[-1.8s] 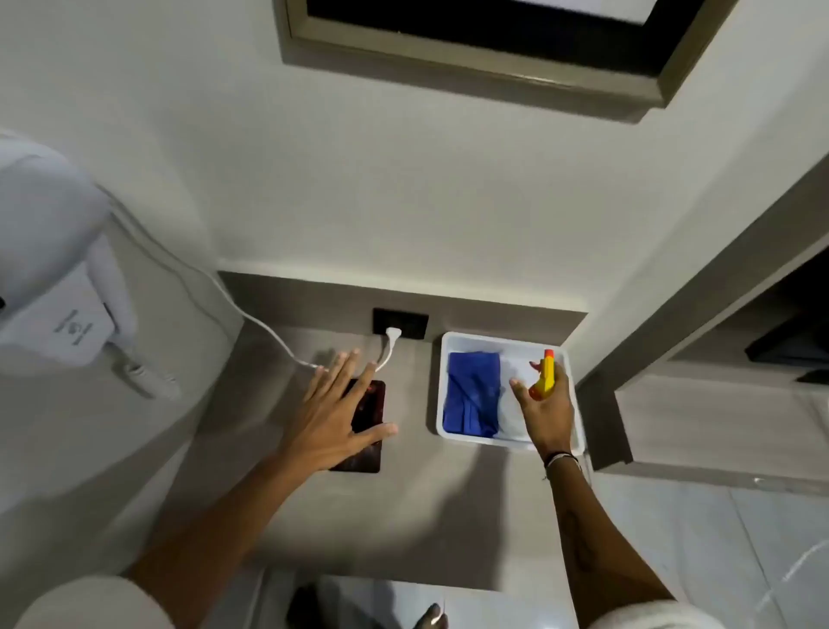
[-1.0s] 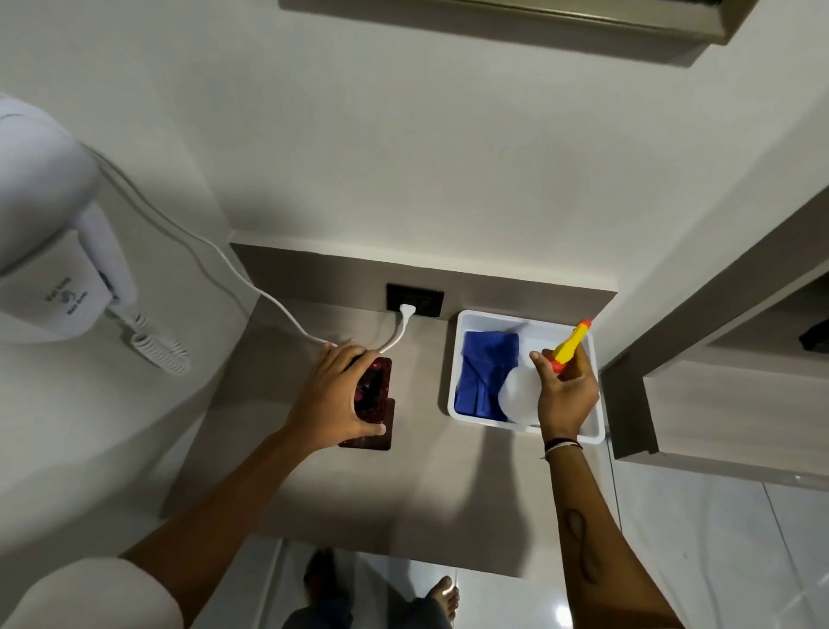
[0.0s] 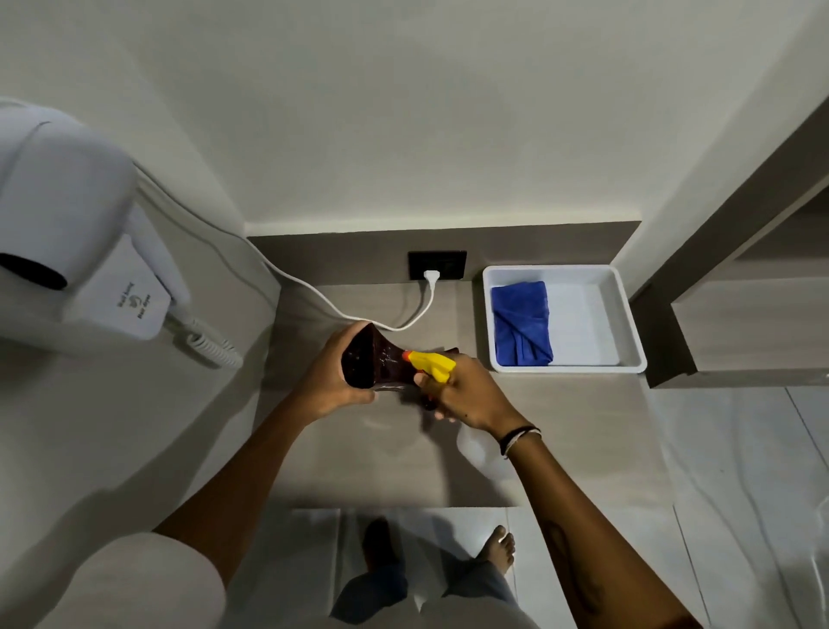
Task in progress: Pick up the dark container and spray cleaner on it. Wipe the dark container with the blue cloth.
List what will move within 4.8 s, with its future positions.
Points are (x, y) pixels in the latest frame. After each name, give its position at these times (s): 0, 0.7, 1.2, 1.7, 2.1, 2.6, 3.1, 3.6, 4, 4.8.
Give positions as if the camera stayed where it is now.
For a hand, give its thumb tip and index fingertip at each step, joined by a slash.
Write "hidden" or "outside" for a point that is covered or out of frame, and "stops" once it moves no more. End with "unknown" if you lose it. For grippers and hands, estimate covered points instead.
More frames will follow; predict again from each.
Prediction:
dark red vase-shaped container: (394, 367) (398, 378) (400, 372) (404, 368) (400, 379) (399, 379) (405, 366) (393, 384) (408, 384) (418, 357)
white spray bottle with yellow trigger: (466, 418) (505, 436) (483, 433) (514, 426) (487, 434) (500, 427) (502, 433) (486, 434) (530, 434) (595, 301)
left hand: (377, 401)/(367, 326) (375, 360)/(349, 356) (385, 363)/(368, 335) (386, 411)/(369, 335) (375, 364)/(362, 371) (376, 370)/(357, 345) (384, 403)/(367, 358) (379, 359)/(354, 374) (389, 350)/(361, 367) (428, 385)/(399, 314)
right hand: (417, 374)/(407, 350) (455, 386)/(460, 390) (429, 387)/(428, 371) (457, 382)/(470, 380) (434, 400)/(440, 392) (443, 395)/(455, 388) (449, 399)/(460, 395) (423, 405)/(429, 392) (488, 408)/(496, 405) (597, 276)/(609, 264)

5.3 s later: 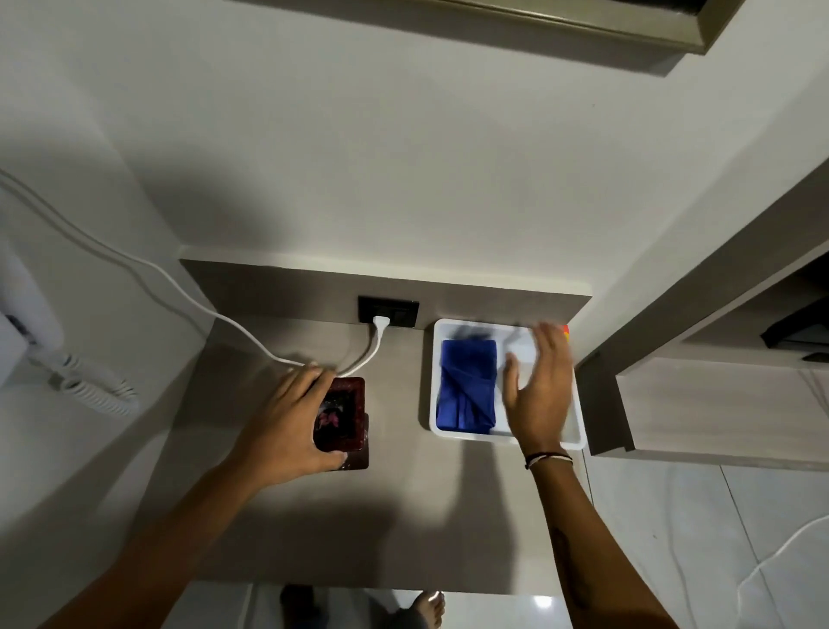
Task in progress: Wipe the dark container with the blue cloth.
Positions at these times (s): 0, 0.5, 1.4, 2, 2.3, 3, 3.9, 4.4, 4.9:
dark red vase-shaped container: (345, 420) (346, 419) (314, 432) (331, 447) (318, 444) (300, 440) (316, 444) (334, 442) (327, 440)
blue cloth: (466, 385) (462, 379) (465, 383) (290, 453) (362, 456) (320, 449) (382, 482) (298, 456) (273, 447)
left hand: (350, 456)/(331, 368) (365, 453)/(346, 371) (307, 464)/(302, 383) (289, 478)/(296, 404) (290, 483)/(294, 399) (279, 485)/(287, 406) (285, 431)/(277, 408) (282, 476)/(291, 417) (276, 465)/(284, 407)
right hand: (514, 350)/(536, 325) (439, 390)/(459, 347) (480, 380)/(484, 349) (302, 465)/(304, 410) (368, 489)/(367, 421) (333, 493)/(324, 426) (397, 481)/(401, 438) (303, 489)/(300, 418) (289, 480)/(287, 407)

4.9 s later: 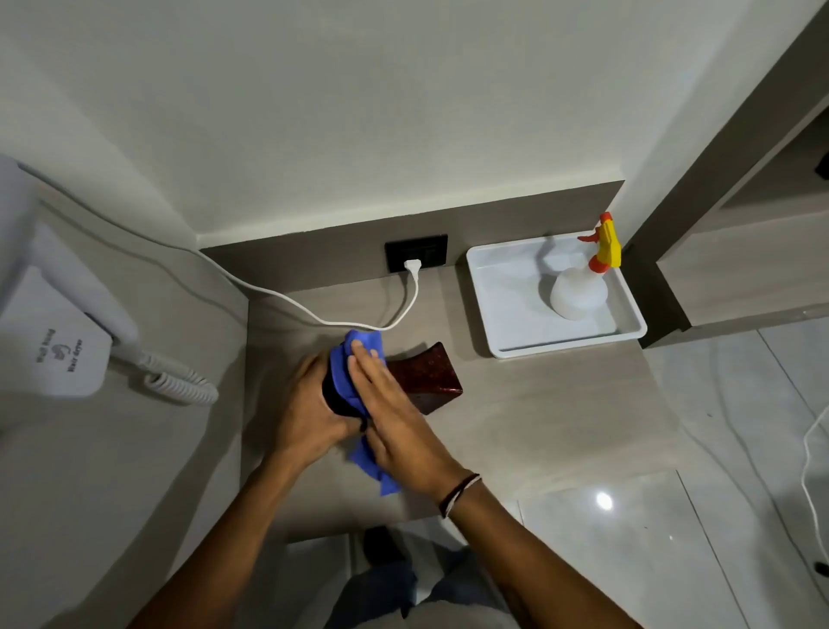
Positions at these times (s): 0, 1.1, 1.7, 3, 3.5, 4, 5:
dark red vase-shaped container: (404, 380) (397, 377) (392, 374) (397, 369) (393, 373) (399, 366) (419, 354)
blue cloth: (359, 396) (454, 392) (418, 381) (458, 383) (443, 365) (427, 388) (504, 293)
left hand: (365, 413)/(353, 360) (399, 420)/(344, 330) (383, 412)/(361, 347) (401, 412)/(350, 318) (375, 416)/(347, 346) (395, 402)/(369, 333) (423, 395)/(392, 315)
right hand: (380, 423)/(360, 356) (464, 383)/(443, 351) (425, 416)/(413, 356) (472, 374)/(455, 339) (437, 398)/(425, 346) (426, 401)/(422, 339) (493, 322)/(497, 278)

